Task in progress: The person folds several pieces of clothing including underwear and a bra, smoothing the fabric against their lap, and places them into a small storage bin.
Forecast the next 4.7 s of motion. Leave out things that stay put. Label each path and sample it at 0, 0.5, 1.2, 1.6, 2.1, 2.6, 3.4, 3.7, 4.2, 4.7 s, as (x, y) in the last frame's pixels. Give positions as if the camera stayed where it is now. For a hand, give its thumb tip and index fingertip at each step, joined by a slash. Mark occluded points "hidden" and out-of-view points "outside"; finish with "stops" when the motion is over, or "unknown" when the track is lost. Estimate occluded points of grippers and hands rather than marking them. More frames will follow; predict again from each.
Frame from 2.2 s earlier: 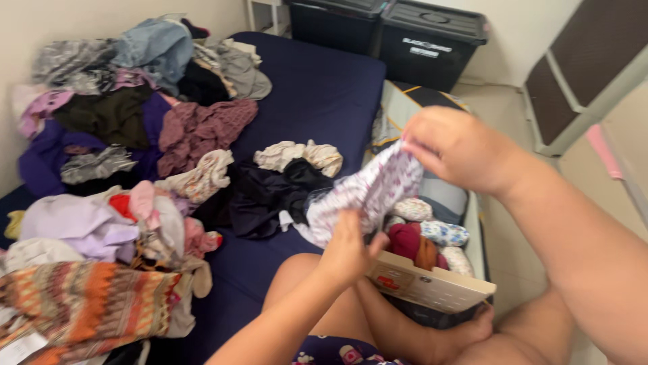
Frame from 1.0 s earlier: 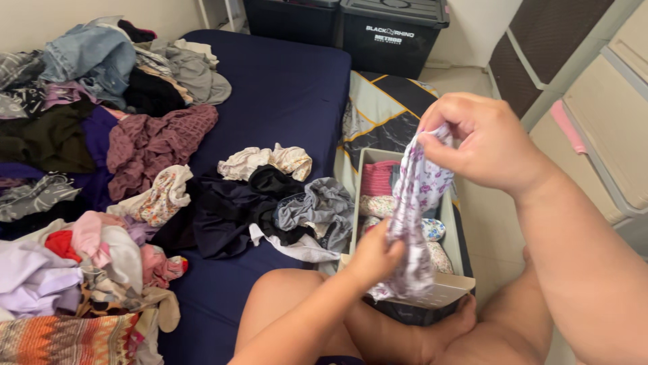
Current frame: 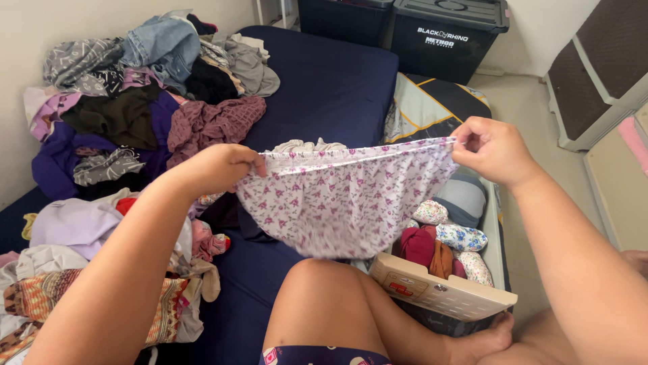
white underwear with purple flowers: (346, 198) (320, 231) (327, 296) (322, 295) (325, 299) (322, 300) (319, 296) (316, 299) (318, 301) (312, 303)
left hand: (244, 172)/(262, 176) (211, 269)/(222, 261) (249, 334)/(244, 344) (288, 351)/(289, 326) (280, 332)/(279, 338) (284, 348)/(291, 328) (284, 333)/(286, 325) (285, 321)/(275, 313) (282, 313)/(280, 318) (272, 336)/(275, 313)
right hand: (453, 151)/(457, 146) (456, 240)/(454, 234) (404, 317)/(402, 313) (374, 343)/(370, 318) (376, 326)/(380, 328) (372, 349)/(362, 331) (364, 329)/(357, 318) (352, 312)/(353, 301) (353, 307)/(356, 308) (350, 312)/(339, 302)

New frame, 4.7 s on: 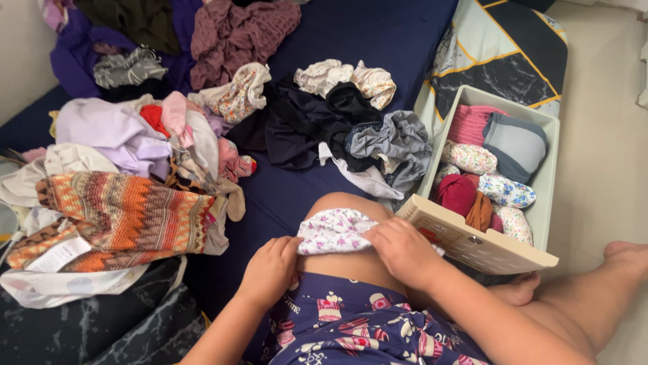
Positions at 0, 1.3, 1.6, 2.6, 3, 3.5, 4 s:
white underwear with purple flowers: (337, 232) (348, 252) (348, 255) (361, 231) (430, 193) (434, 169) (408, 174)
left hand: (294, 257)/(299, 237) (342, 245)/(330, 234) (345, 248)/(336, 234) (355, 215)/(372, 213) (424, 216)/(447, 156) (427, 171)/(453, 121) (407, 157)/(411, 144)
right hand: (376, 246)/(366, 234) (368, 243)/(362, 230) (387, 250)/(382, 229) (378, 261)/(371, 245) outside outside (427, 211)/(443, 165)

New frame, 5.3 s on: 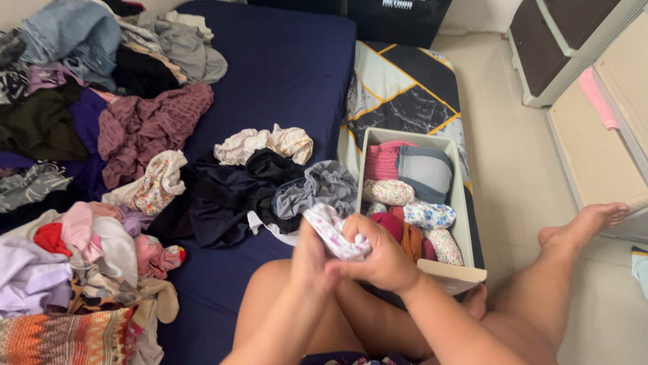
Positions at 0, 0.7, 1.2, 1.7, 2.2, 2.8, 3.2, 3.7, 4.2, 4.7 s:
white underwear with purple flowers: (336, 232) (367, 232) (395, 219) (388, 213) (394, 223) (387, 207) (384, 213) (378, 210) (380, 217) (385, 232)
black underwear: (268, 174) (268, 174) (268, 174) (268, 174) (268, 174) (268, 174) (268, 174) (268, 174) (283, 173) (313, 267)
left hand: (317, 207)/(335, 211) (353, 221)/(361, 215) (379, 223)/(377, 209) (379, 212)/(379, 206) (370, 195)/(382, 197) (369, 182)/(368, 180) (373, 202)/(371, 201) (336, 176)/(333, 167) (281, 139)/(286, 137) (288, 200)/(286, 208)
right hand: (336, 257)/(357, 248) (365, 241)/(382, 235) (425, 201)/(411, 201) (418, 201)/(404, 198) (421, 204)/(418, 201) (400, 192)/(409, 189) (383, 223)/(382, 197) (379, 223)/(379, 190) (338, 175)/(340, 155) (341, 181)/(337, 182)

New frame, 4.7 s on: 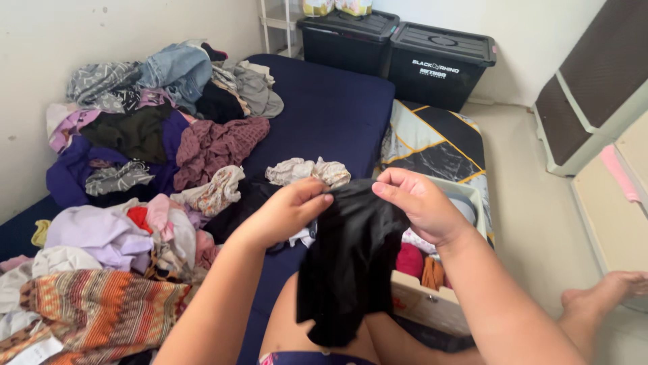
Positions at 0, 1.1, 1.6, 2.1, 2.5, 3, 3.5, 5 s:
black underwear: (347, 259) (337, 237) (354, 259) (319, 204) (319, 267) (319, 234) (294, 210) (318, 307)
left hand: (332, 200)/(328, 208) (213, 198)/(226, 192) (237, 312)/(232, 305) (213, 231)/(204, 216) (223, 318)/(210, 299) (219, 205)/(205, 200) (202, 203)/(193, 201) (272, 361)/(279, 344)
right hand: (379, 188)/(374, 189) (407, 234)/(395, 235) (471, 247)/(471, 244) (440, 241)/(436, 233) (430, 275)/(432, 263) (426, 209)/(432, 204) (414, 200)/(411, 193) (374, 359)/(372, 340)

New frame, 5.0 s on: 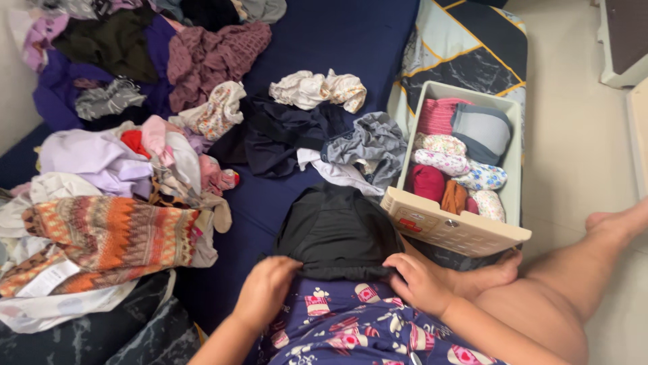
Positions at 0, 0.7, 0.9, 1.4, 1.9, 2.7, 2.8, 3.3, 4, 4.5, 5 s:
black underwear: (336, 233) (329, 227) (326, 226) (327, 224) (328, 227) (323, 228) (323, 227) (319, 225) (328, 238) (339, 246) (334, 247)
left hand: (292, 278)/(298, 264) (284, 275)/(287, 257) (290, 272)/(288, 255) (283, 251)/(285, 246) (287, 245)/(285, 250) (280, 238)/(278, 244) (281, 238)/(278, 239) (279, 252)/(279, 239) (266, 231)/(276, 216) (333, 237)/(328, 228) (325, 238)/(319, 222)
right hand: (389, 283)/(388, 266) (380, 254)/(379, 242) (375, 264)/(369, 244) (372, 237)/(374, 233) (368, 240)/(370, 238) (365, 233)/(367, 233) (358, 232)/(364, 229) (363, 238)/(354, 225) (358, 227)/(357, 226) (359, 235)/(353, 221) (368, 226)/(364, 213)

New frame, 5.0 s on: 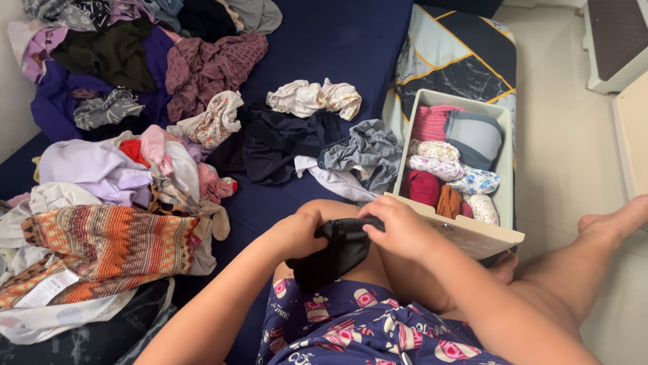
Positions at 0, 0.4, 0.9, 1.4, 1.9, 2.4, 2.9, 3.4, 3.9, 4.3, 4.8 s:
black underwear: (334, 250) (337, 222) (364, 214) (383, 211) (395, 221) (435, 213) (468, 197) (464, 209) (447, 200) stops
left hand: (325, 241)/(318, 226) (333, 208)/(343, 206) (360, 231)/(346, 186) (392, 216)/(379, 211) (382, 207)/(386, 197) (431, 225)/(415, 224) (405, 203)/(403, 178) (457, 221)/(445, 218) (419, 179)/(431, 176) (429, 190)/(437, 189) (428, 179)/(438, 180)
right hand: (367, 228)/(363, 215) (340, 271)/(332, 238) (384, 217)/(381, 214) (398, 216)/(405, 184) (391, 230)/(412, 232) (464, 196)/(448, 198) (482, 207)/(481, 198) (489, 192)/(476, 189) (455, 217)/(464, 217) (475, 190)/(468, 186) (462, 201)/(471, 195)

